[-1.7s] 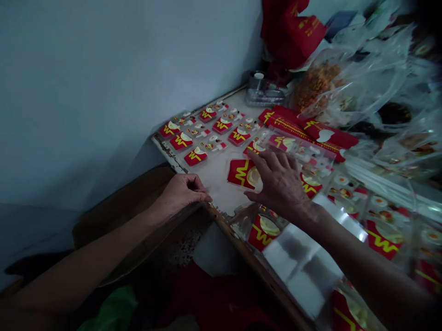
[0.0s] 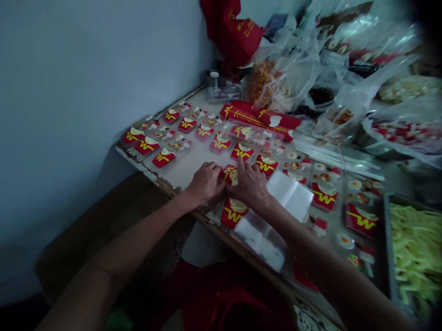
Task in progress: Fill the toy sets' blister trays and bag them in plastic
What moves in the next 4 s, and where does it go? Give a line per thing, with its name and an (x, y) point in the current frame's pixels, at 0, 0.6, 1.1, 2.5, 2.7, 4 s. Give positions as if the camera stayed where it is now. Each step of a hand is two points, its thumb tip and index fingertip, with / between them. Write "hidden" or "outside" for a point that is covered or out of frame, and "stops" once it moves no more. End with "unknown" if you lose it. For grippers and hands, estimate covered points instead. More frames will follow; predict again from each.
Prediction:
toy fries blister tray: (240, 179) (240, 182) (238, 182) (312, 160) stops
clear plastic sleeve: (224, 181) (235, 182) (235, 181) (313, 161) stops
clear plastic sleeve: hidden hidden hidden (263, 204) (248, 189) (136, 197)
left hand: (222, 179)/(223, 172) (223, 171)/(225, 168) (231, 166)/(230, 168) (273, 178)/(262, 178) (257, 163)/(252, 168) (133, 182)/(139, 186)
right hand: (227, 187)/(239, 161) (243, 202)/(253, 183) (248, 200)/(254, 175) (363, 179)/(370, 188) (364, 175)/(367, 181) (171, 165)/(158, 156)

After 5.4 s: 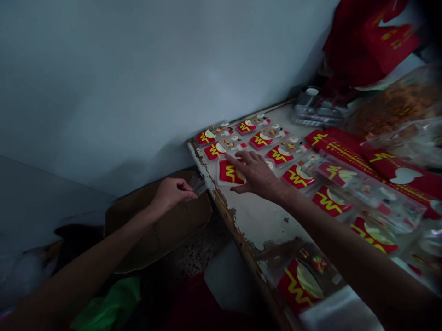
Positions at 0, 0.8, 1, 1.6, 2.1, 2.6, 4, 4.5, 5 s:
toy fries blister tray: (243, 171) (244, 188) (243, 195) (276, 225) (268, 201) (277, 207) (273, 206) outside outside
clear plastic sleeve: (193, 195) (186, 213) (187, 209) (230, 212) (251, 198) (270, 204) (271, 207) outside outside
clear plastic sleeve: hidden hidden hidden hidden hidden hidden hidden (356, 307) (319, 249)
left hand: (197, 195)/(192, 194) (209, 202)/(206, 196) (215, 195)/(212, 188) (252, 205)/(262, 200) (250, 194)/(248, 191) (252, 190)/(252, 194) (310, 247)/(313, 247) (391, 288)/(364, 260) (339, 216)/(325, 216)
right hand: (231, 188)/(225, 158) (231, 202)/(225, 169) (239, 211)/(228, 181) (264, 237)/(257, 199) (255, 220)/(272, 187) (279, 238)/(294, 211) (307, 233)/(305, 236) outside unknown

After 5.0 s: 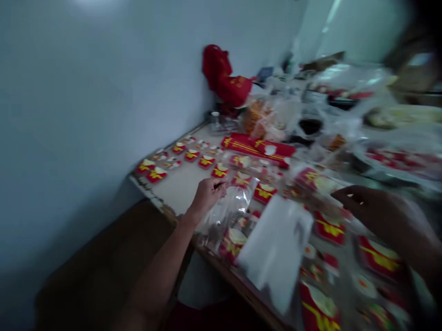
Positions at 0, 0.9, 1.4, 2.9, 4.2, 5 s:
toy fries blister tray: (163, 171) (166, 175) (166, 178) (182, 214) (223, 191) (225, 193)
clear plastic sleeve: (228, 211) (128, 232) (127, 232) (127, 236) (164, 226) (162, 240)
left hand: (228, 186)/(227, 190) (125, 209)/(124, 212) (125, 216)/(122, 219) (151, 212)/(154, 206) (173, 210)/(168, 210) (184, 217)/(179, 213)

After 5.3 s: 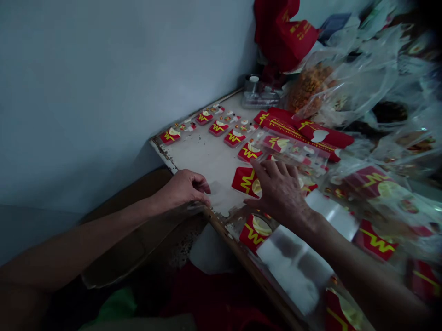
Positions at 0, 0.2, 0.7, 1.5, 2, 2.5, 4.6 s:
toy fries blister tray: (260, 185) (253, 186) (247, 197) (217, 174) (223, 177) (216, 177) hidden
clear plastic sleeve: (188, 211) (189, 211) (194, 202) (208, 177) (220, 178) (216, 179) hidden
left hand: (212, 202)/(207, 195) (218, 201)/(215, 185) (219, 185)/(216, 176) (207, 173)/(206, 161) (209, 168)/(210, 168) (217, 170)/(218, 169) (173, 157)/(175, 163)
right hand: (247, 195)/(250, 161) (241, 196)/(243, 161) (238, 214)/(229, 180) (208, 187)/(219, 160) (225, 199)/(234, 179) (226, 180)/(230, 179) (236, 167)/(237, 157)

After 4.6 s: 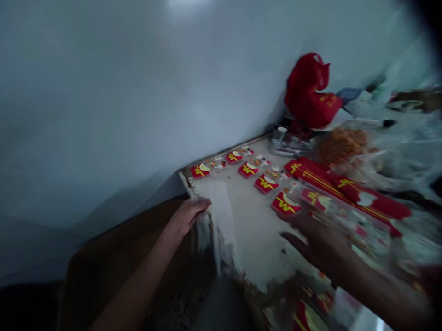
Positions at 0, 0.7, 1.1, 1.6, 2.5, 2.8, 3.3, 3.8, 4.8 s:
toy fries blister tray: (208, 167) (205, 171) (234, 189) (255, 215) (259, 226) (264, 248) (264, 235) (259, 226) (261, 221)
clear plastic sleeve: (214, 225) (171, 205) (187, 222) (200, 247) (216, 257) (198, 256) (217, 227) (241, 218) (254, 220)
left hand: (211, 202)/(209, 206) (176, 203)/(177, 206) (186, 215)/(180, 216) (210, 241)/(202, 236) (226, 236)/(222, 222) (227, 234)/(223, 222) (244, 218)/(247, 211) (255, 211)/(272, 197) (243, 201)/(242, 198)
right hand: (286, 230)/(285, 216) (205, 183)/(197, 160) (232, 205)/(223, 171) (250, 226)/(240, 188) (253, 242)/(249, 202) (265, 269)/(243, 225) (259, 251)/(249, 210) (248, 238)/(249, 204) (258, 252)/(271, 230)

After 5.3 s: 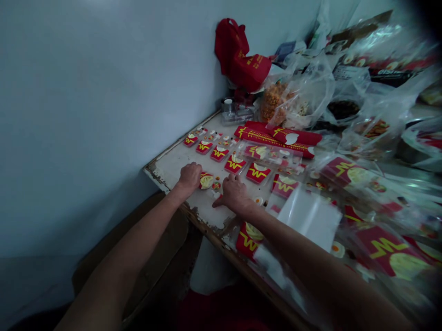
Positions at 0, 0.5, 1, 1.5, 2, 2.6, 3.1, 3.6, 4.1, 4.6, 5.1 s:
toy fries blister tray: (214, 184) (206, 180) (196, 183) (162, 173) (165, 172) stops
toy fries blister tray: (238, 160) (238, 160) (238, 160) (238, 160) (238, 160) (238, 160) (238, 160) (238, 160) (239, 159) (223, 148) (221, 165)
clear plastic sleeve: (211, 185) (206, 182) (196, 184) (161, 173) stops
clear plastic sleeve: hidden hidden hidden hidden (280, 229) (268, 211) (195, 204) (209, 195) (196, 197) (187, 208) (187, 214)
bagged toy fries set: (269, 156) (269, 156) (269, 156) (269, 156) (269, 156) (269, 156) (269, 156) (276, 149) (272, 149) (267, 149) (267, 149)
left hand: (198, 172)/(199, 172) (209, 179)/(208, 178) (211, 181)/(211, 182) (194, 153)/(187, 154) (304, 201)/(288, 193) (287, 191)/(274, 180) (210, 174)/(208, 179) (206, 171)/(205, 177) (205, 175)/(197, 177) (203, 184)/(195, 184) (202, 185)/(200, 183)
right hand: (214, 204)/(223, 185) (212, 188)/(221, 174) (211, 184)/(213, 187) (232, 179)/(232, 178) (358, 193)/(349, 191) (290, 188)/(292, 164) (222, 158)/(221, 160) (249, 155)/(241, 148) (245, 167)/(225, 158) (220, 161)/(211, 137) (220, 177)/(207, 154)

